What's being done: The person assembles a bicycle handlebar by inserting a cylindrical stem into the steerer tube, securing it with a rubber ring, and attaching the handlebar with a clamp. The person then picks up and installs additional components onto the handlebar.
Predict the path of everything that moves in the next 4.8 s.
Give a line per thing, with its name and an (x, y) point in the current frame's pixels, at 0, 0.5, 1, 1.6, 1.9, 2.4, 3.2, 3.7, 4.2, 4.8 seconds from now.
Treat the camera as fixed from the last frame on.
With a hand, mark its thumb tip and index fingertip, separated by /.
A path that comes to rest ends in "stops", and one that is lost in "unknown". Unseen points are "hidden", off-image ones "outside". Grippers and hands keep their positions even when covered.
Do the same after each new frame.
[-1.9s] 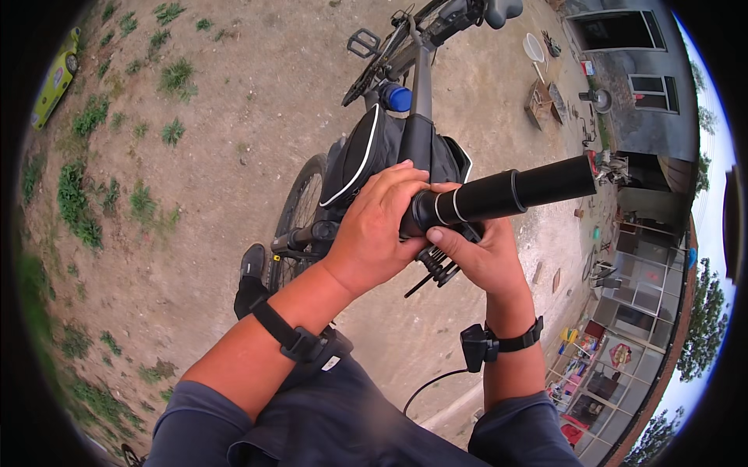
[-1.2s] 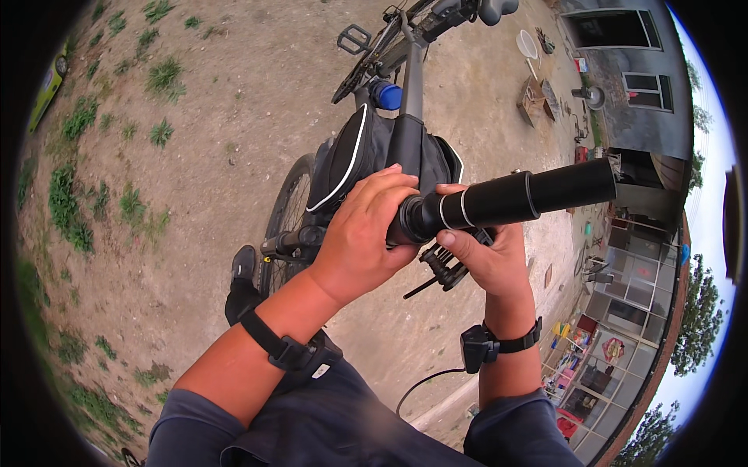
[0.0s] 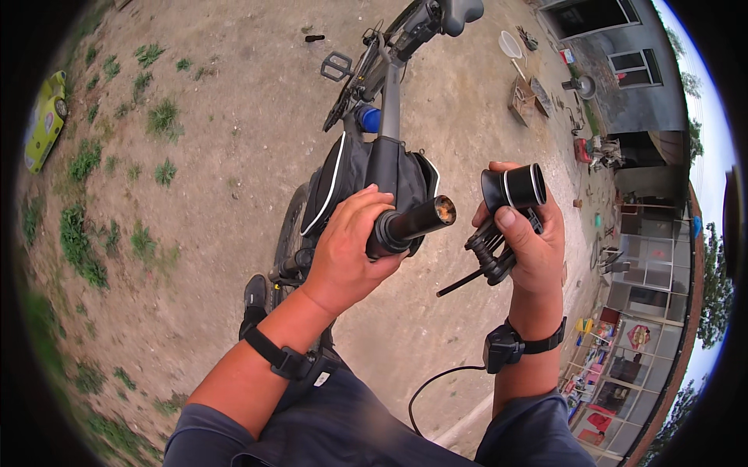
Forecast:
black headset cap with spacer rings: (513, 188) (448, 183) (244, 75) stops
black folding hex multi-tool: (497, 249) (466, 220) (419, 281) (416, 278) (418, 273) (426, 265) (436, 270) (439, 269) (442, 270) (440, 285)
thin dark headset ring: (389, 231) (389, 231) (389, 242) (393, 229) (394, 227) (407, 223) (424, 223) (426, 223) (427, 222) (421, 237)
left hand: (397, 251)/(391, 206) (388, 248)/(381, 198) (389, 258)/(388, 215) (387, 248)/(393, 204) (389, 246)/(391, 202) (396, 247)/(395, 202) (405, 253)/(399, 204) (402, 255)/(401, 204) (402, 256)/(398, 206) (398, 266)/(399, 210)
right hand: (498, 205)/(491, 164) (463, 196)/(470, 181) (400, 263)/(405, 234) (398, 258)/(404, 225) (398, 254)/(404, 226) (410, 247)/(415, 213) (426, 249)/(429, 203) (425, 249)/(431, 205) (428, 251)/(429, 206) (428, 265)/(423, 216)

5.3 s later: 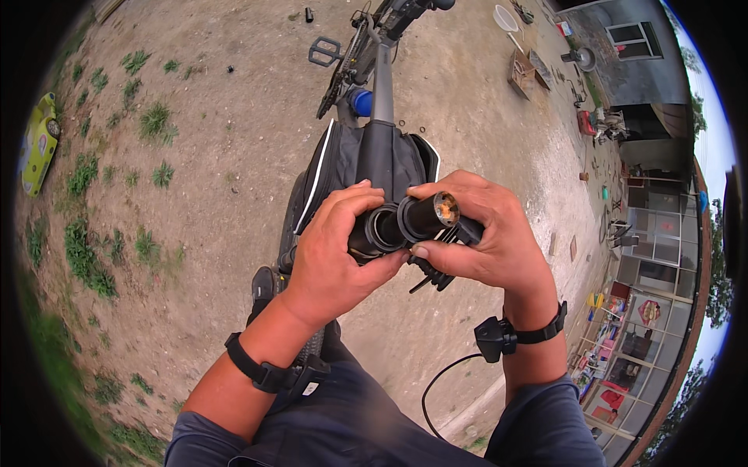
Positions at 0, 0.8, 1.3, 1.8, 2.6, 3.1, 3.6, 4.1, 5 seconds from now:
black folding hex multi-tool: (438, 270) (446, 268) (455, 269) (460, 268) (457, 271) (446, 271) (446, 269) (442, 270) (441, 265)
thin dark headset ring: (414, 221) (422, 220) (437, 220) (443, 220) (439, 227) (429, 225) (426, 225) (424, 224) (421, 221)
gray bicycle with frame bag: (375, 151) (382, 151) (390, 153) (393, 153) (401, 157) (401, 155) (399, 155) stops
left hand: (397, 253)/(380, 200) (404, 253)/(392, 200) (407, 252)/(400, 203) (407, 256)/(401, 206) (408, 259)/(408, 211) (407, 256)/(408, 207) (411, 251)/(410, 205) (409, 249)/(408, 204) (401, 250)/(402, 202)
right hand: (425, 249)/(415, 196) (433, 248)/(424, 198) (441, 247)/(432, 202) (445, 248)/(432, 202) (437, 256)/(425, 211) (428, 260)/(414, 211) (426, 254)/(420, 211) (425, 248)/(423, 206) (422, 251)/(413, 203)

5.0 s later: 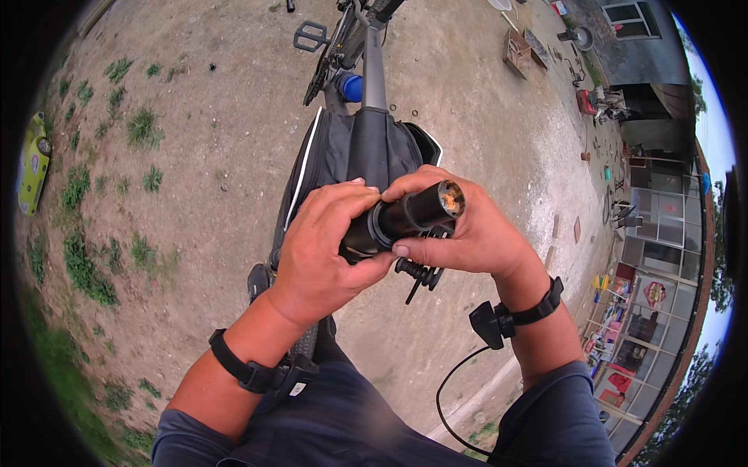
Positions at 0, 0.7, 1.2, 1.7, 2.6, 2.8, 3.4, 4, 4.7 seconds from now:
black folding hex multi-tool: (423, 269) (405, 268) (396, 220) (373, 216) (410, 279) (437, 298) (275, 343) (158, 226) hidden
thin dark headset ring: (389, 222) (391, 218) (388, 223) (378, 217) (413, 222) (413, 222) (413, 222) (393, 219) (379, 227)
gray bicycle with frame bag: (369, 140) (375, 136) (387, 125) (389, 127) (398, 129) (385, 131) (385, 131) (384, 145) (409, 148)
left hand: (381, 250)/(375, 197) (352, 229)/(364, 175) (390, 202)/(409, 150) (369, 200)/(386, 141) (384, 207)/(390, 125) (378, 205)/(368, 119) (273, 369)/(271, 326) (148, 254)/(134, 238) (392, 199)/(389, 154)
right hand: (401, 252)/(388, 197) (386, 250)/(378, 193) (372, 243)/(373, 188) (359, 245)/(361, 183) (492, 213)/(399, 183) (527, 250)/(428, 192) (276, 382)/(282, 296) (356, 252)/(385, 185) (332, 250)/(363, 183)

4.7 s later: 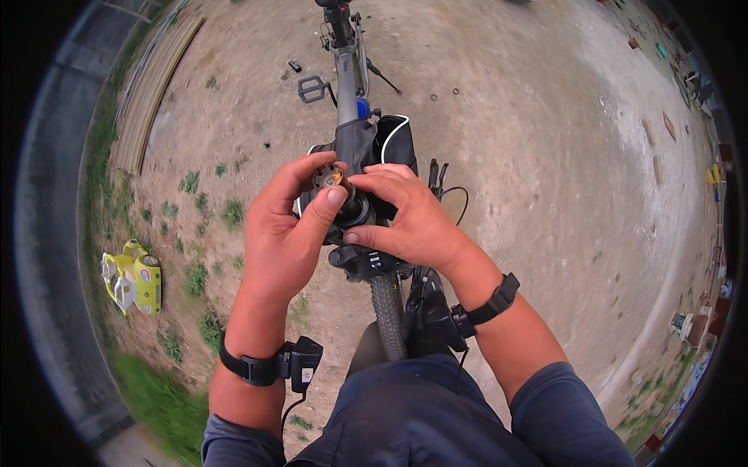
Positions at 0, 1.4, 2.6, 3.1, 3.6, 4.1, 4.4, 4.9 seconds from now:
thin dark headset ring: (353, 211) (354, 208) (358, 214) (354, 215) (348, 228) (346, 234) (345, 237) (342, 246)
gray bicycle with frame bag: (354, 142) (360, 143) (351, 149) (331, 161) (329, 165) (331, 169) (330, 171) (329, 174)
left hand: (340, 187)/(333, 158) (339, 189)/(330, 157) (315, 195)/(309, 169) (367, 227)/(361, 202) (364, 242)/(357, 214) (354, 248)/(353, 224) (345, 244)/(349, 228) (341, 248)/(345, 233)
right hand: (348, 242)/(349, 184) (349, 225)/(345, 191) (367, 230)/(359, 190) (389, 237)/(374, 188) (393, 243)/(373, 203) (383, 233)/(362, 224) (381, 234)/(366, 204) (376, 235)/(360, 212)

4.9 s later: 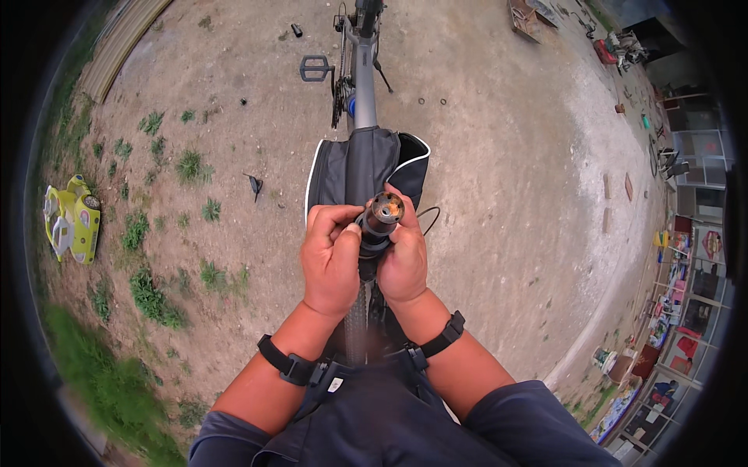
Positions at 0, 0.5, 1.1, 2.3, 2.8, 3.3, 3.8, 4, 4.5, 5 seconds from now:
thin dark headset ring: (373, 230) (376, 227) (380, 203) (404, 205) (371, 205) (364, 208) (362, 209) (361, 208) (356, 212) (358, 215)
gray bicycle with frame bag: (366, 154) (363, 157) (370, 140) (387, 140) (368, 135) (361, 137) (356, 135) (355, 135) (350, 138) (351, 140)
left hand: (351, 230)/(358, 216) (354, 227)/(360, 212) (358, 199)/(363, 186) (383, 204)/(386, 191) (353, 200)/(359, 188) (344, 201)/(350, 187) (345, 202)/(341, 186) (342, 203)/(339, 188) (335, 219)/(346, 209) (331, 227)/(349, 214)
right hand: (392, 225)/(375, 199) (396, 223)/(383, 188) (399, 200)/(375, 181) (401, 214)/(408, 165) (388, 218)/(382, 184) (380, 203)/(372, 186) (377, 219)/(379, 190) (375, 221)/(378, 191) (370, 222)/(375, 196) (372, 220)/(371, 195)

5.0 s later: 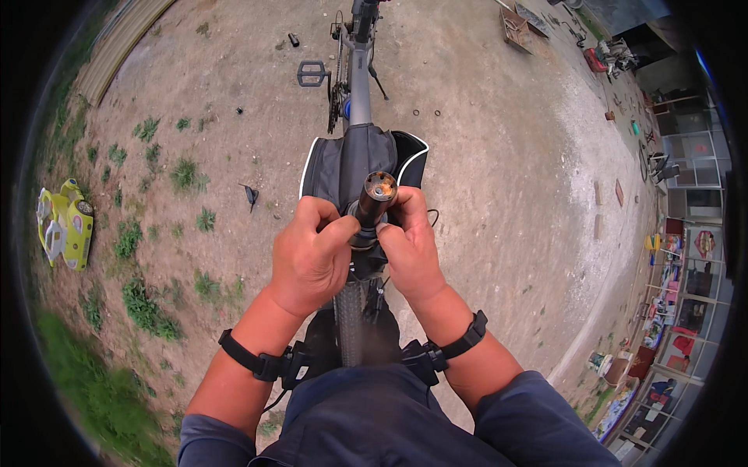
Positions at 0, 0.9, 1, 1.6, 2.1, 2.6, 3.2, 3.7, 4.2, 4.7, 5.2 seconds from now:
thin dark headset ring: (366, 224) (364, 225) (366, 227) (359, 227) (349, 229) (342, 231) (339, 226) (344, 215) (349, 201) (345, 198) (343, 195)
gray bicycle with frame bag: (360, 149) (363, 149) (364, 151) (362, 154) (355, 154) (350, 155) (346, 152) (345, 145) (349, 134) (346, 132) (354, 132)
left hand: (340, 236)/(359, 222) (351, 214)/(354, 204) (354, 216)/(357, 205) (348, 236)/(352, 204) (349, 238)/(342, 207) (341, 240)/(334, 205) (334, 240)/(326, 210) (341, 240)/(331, 193) (345, 228)/(336, 182) (342, 226)/(331, 182) (350, 228)/(333, 178)
right hand: (379, 229)/(378, 204) (380, 232)/(379, 207) (382, 232)/(380, 208) (372, 236)/(371, 211) (362, 237)/(361, 212) (357, 239)/(355, 209) (353, 245)/(356, 211) (355, 237)/(360, 197) (345, 227)/(356, 173) (339, 229)/(354, 171) (427, 243)/(444, 206)

